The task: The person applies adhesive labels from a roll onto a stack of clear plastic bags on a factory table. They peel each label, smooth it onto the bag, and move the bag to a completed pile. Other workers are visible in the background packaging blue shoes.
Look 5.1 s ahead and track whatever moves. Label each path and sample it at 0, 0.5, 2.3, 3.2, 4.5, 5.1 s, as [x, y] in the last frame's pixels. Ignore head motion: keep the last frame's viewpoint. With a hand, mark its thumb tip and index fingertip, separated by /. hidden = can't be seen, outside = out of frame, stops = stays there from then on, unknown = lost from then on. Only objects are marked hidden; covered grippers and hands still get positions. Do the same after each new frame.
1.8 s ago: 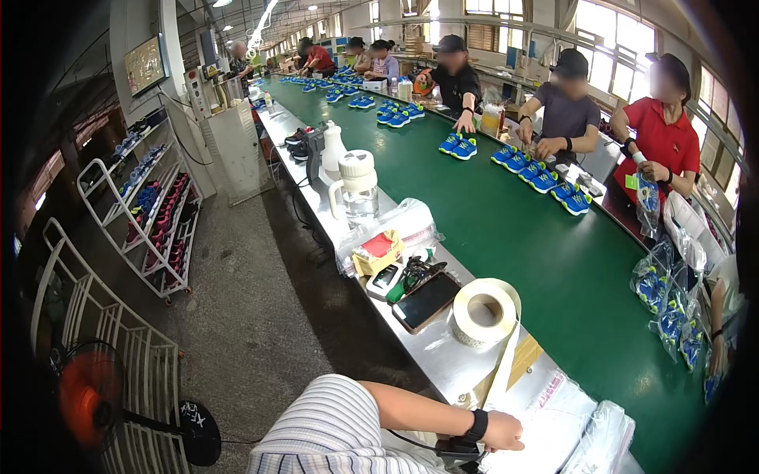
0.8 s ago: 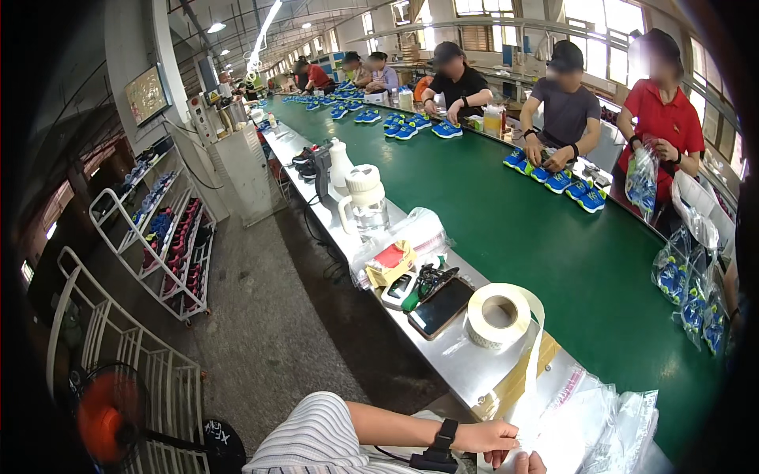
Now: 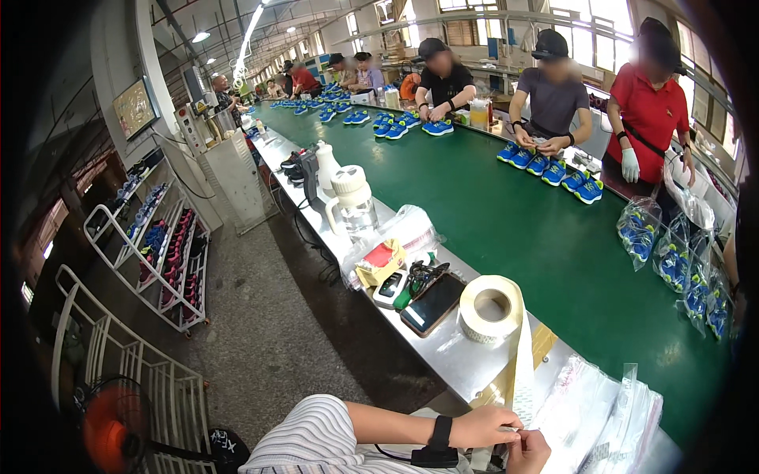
left hand: [513, 438]/[518, 429] [515, 434]/[523, 431] [509, 468]/[527, 444] [488, 461]/[526, 439] [541, 439]/[551, 420] [513, 452]/[527, 438]

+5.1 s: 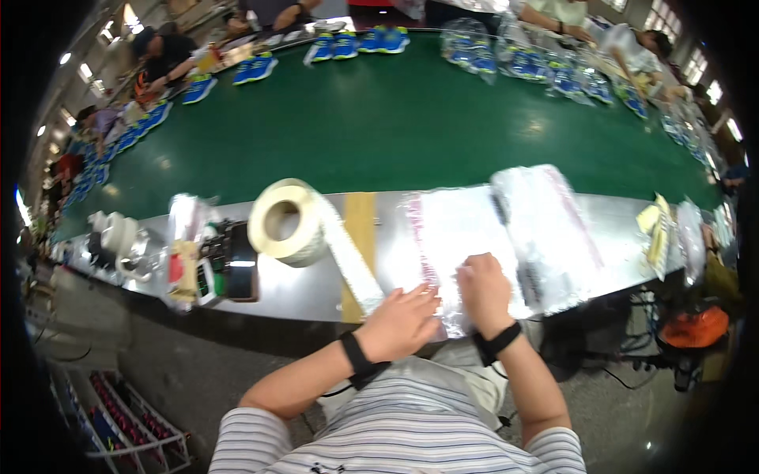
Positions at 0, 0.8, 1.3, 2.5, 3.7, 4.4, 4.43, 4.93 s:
clear plastic bag: [460, 255] [463, 255] [469, 257] [534, 241] [546, 231] stops
small white label: hidden hidden hidden hidden hidden [387, 299] [386, 298] [453, 331]
left hand: [433, 324]/[436, 301] [463, 245]/[479, 244] [451, 226]/[483, 243] [429, 249]/[440, 243] [397, 353]/[384, 346] [385, 301]/[382, 299] [383, 301]/[380, 298] [444, 337]/[454, 306]
right hand: [464, 272]/[470, 267] [516, 248]/[510, 259] [463, 322]/[481, 280] [583, 255]/[583, 244] [420, 329]/[418, 327] [402, 302]/[410, 286] [403, 303]/[410, 288] [508, 250]/[530, 214]

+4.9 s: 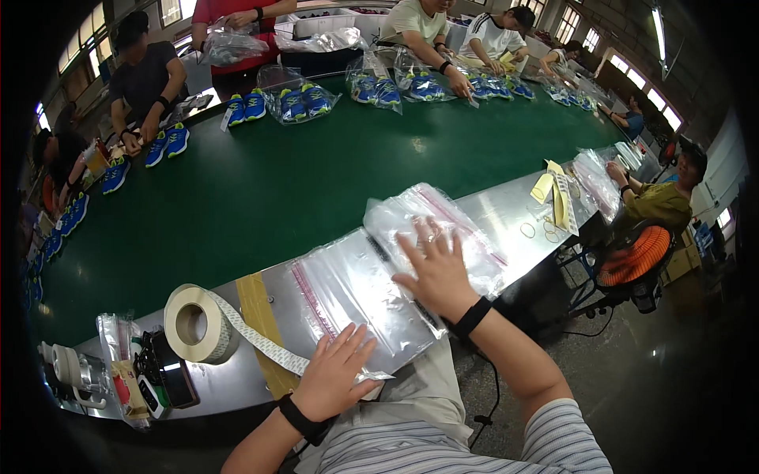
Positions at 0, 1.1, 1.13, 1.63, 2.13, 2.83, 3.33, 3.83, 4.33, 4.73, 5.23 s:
clear plastic bag: [359, 302] [356, 306] [356, 305] [361, 294] [355, 307] [432, 249] stops
small white label: [375, 376] [332, 347] [338, 336] [373, 306] hidden hidden hidden hidden hidden hidden hidden
left hand: [369, 384]/[366, 353] [341, 360]/[353, 336] [336, 344]/[360, 326] [370, 299]/[380, 286] [321, 294]/[361, 298] [321, 302]/[328, 293] [469, 355]/[475, 338] [479, 367]/[483, 343] [329, 365]/[330, 355] [318, 398]/[317, 392] [340, 400]/[345, 405]
right hand: [399, 282]/[408, 242] [378, 308]/[381, 307] [376, 311]/[378, 310] [415, 270]/[412, 274] [396, 348]/[385, 326] [511, 260]/[511, 260] [489, 254]/[481, 253] [475, 265]/[469, 269] [352, 331]/[361, 319] [328, 360]/[336, 351] [326, 383]/[322, 382]

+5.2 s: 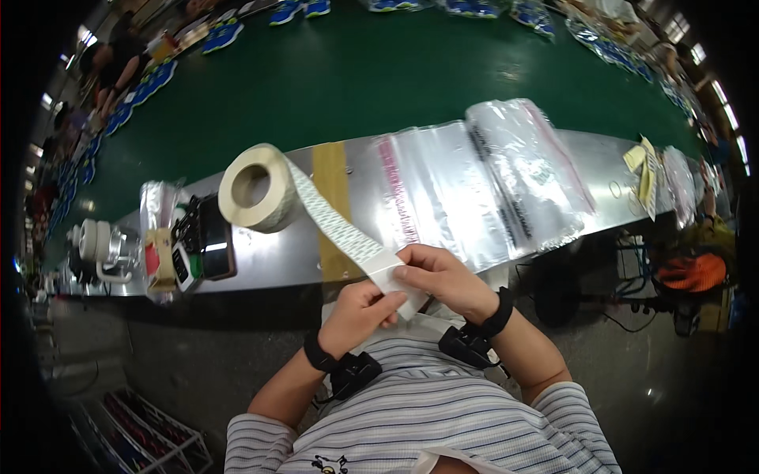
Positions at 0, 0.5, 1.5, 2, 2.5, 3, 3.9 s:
clear plastic bag: [441, 199] [441, 199] [441, 199] [441, 199] [439, 195] [417, 201] [446, 210]
left hand: [400, 296]/[401, 305] [269, 217]/[292, 213] [315, 262]/[317, 268] [416, 305]/[411, 257] [420, 285]/[414, 257] [331, 159]/[407, 159] [412, 186]/[435, 192]
right hand: [393, 272]/[387, 271] [403, 290]/[403, 290] [379, 290]/[392, 285] [422, 234]/[437, 222] [441, 224]/[449, 223] [447, 219]/[451, 220] [479, 192]/[474, 198]

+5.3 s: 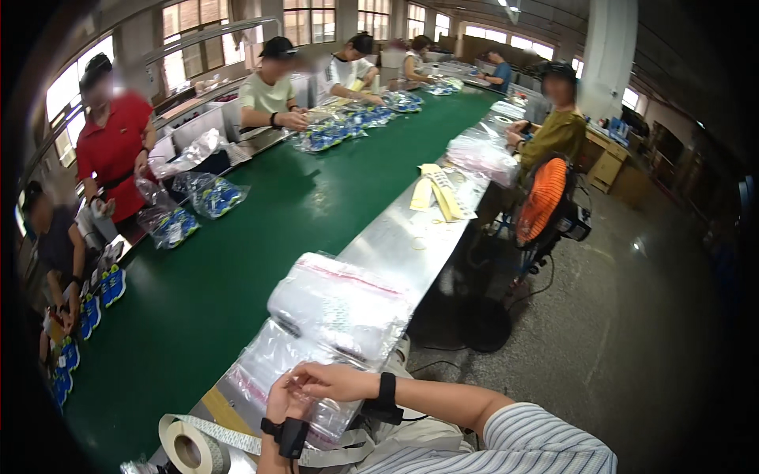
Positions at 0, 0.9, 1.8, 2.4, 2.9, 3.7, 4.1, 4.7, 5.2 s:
roll of adhesive labels: [193, 449] [193, 449] [193, 449] [193, 449] [193, 449] [190, 452] [185, 454] [169, 443] [167, 448]
clear plastic bag: [296, 377] [323, 347] [324, 325] [343, 303] [345, 317] [354, 311] stops
left hand: [283, 367]/[305, 365] [271, 399]/[282, 389] [250, 417]/[244, 404] [274, 415]/[267, 400] [306, 307]/[286, 295] [314, 460]/[328, 461] [212, 448]/[227, 443] [301, 471]/[308, 467] [281, 455]/[289, 453]
right hand: [306, 394]/[297, 382] [380, 299]/[383, 303] [334, 371]/[327, 367] [343, 269]/[330, 251] [377, 323]/[377, 294] [317, 442]/[314, 432] [322, 448]/[331, 451] [301, 456]/[312, 453] [306, 452]/[304, 454]

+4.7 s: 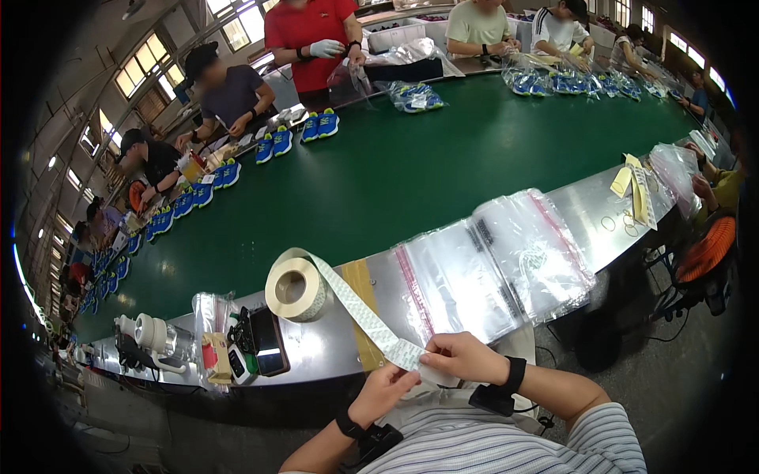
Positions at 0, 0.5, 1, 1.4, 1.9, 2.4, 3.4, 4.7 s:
roll of adhesive labels: [298, 288] [297, 291] [293, 288] [299, 282] [330, 267] [330, 267] [330, 267] [295, 294]
clear plastic bag: [457, 282] [457, 282] [457, 282] [457, 282] [451, 286] [473, 279] [505, 249] [514, 258]
small white label: hidden hidden [403, 365] [380, 348] [424, 350] [447, 297] hidden hidden
left hand: [410, 372]/[416, 371] [407, 348]/[414, 350] [406, 370]/[401, 363] [382, 347]/[387, 337] [439, 353]/[433, 333] [445, 280]/[458, 279] [420, 302]/[429, 292] [409, 377]/[416, 374]
right hand: [426, 358]/[435, 360] [437, 356]/[432, 357] [410, 371]/[413, 365] [442, 371]/[447, 367] [488, 292]/[488, 292] [481, 289]/[479, 293] [552, 264]/[544, 267] [440, 369]/[440, 362]

